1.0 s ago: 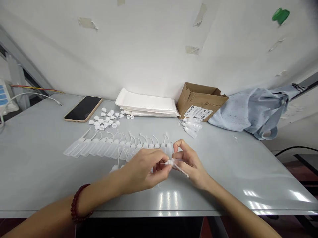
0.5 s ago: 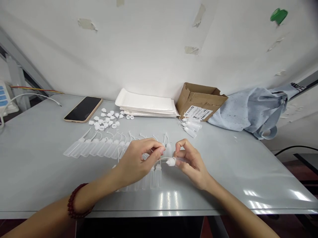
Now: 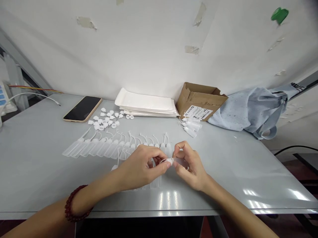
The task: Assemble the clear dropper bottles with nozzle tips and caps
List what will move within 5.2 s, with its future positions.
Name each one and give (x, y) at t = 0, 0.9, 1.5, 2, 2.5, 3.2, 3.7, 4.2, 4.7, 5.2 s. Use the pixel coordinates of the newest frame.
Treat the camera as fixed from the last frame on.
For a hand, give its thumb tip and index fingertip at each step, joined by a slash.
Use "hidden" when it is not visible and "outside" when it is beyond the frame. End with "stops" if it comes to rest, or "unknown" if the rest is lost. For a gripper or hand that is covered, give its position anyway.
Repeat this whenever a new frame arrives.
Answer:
clear dropper bottle with white cap: (178, 162) (199, 125) (197, 126) stops
clear dropper bottle with nozzle: (169, 149) (169, 149) (169, 149) (169, 149) (168, 152) (177, 142) (170, 150) (171, 153) (171, 159) (170, 155)
small white cap: hidden hidden hidden hidden (118, 123) (149, 133) (162, 144) (162, 148) (164, 154) (166, 151)
left hand: (170, 163)/(169, 168) (149, 130)/(150, 132) (121, 115)/(123, 115) (118, 123)/(119, 123) (119, 125)/(119, 126) (151, 134)/(149, 135) (164, 145)/(164, 145) (164, 149)/(165, 148) (164, 156)/(170, 155) (167, 153)/(166, 152)
right hand: (175, 164)/(177, 158) (198, 125)/(198, 123) (199, 123)/(194, 121) (180, 138)/(178, 138) (167, 164)/(166, 145) (176, 147)/(172, 134) (170, 154)/(165, 145) (169, 156)/(166, 142) (166, 151)/(168, 156) (167, 154)/(166, 159)

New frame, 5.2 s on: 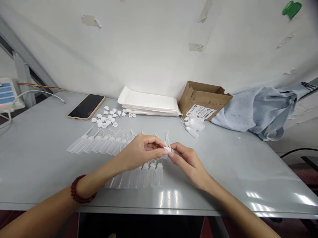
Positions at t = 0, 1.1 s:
clear dropper bottle with nozzle: (172, 154) (175, 161)

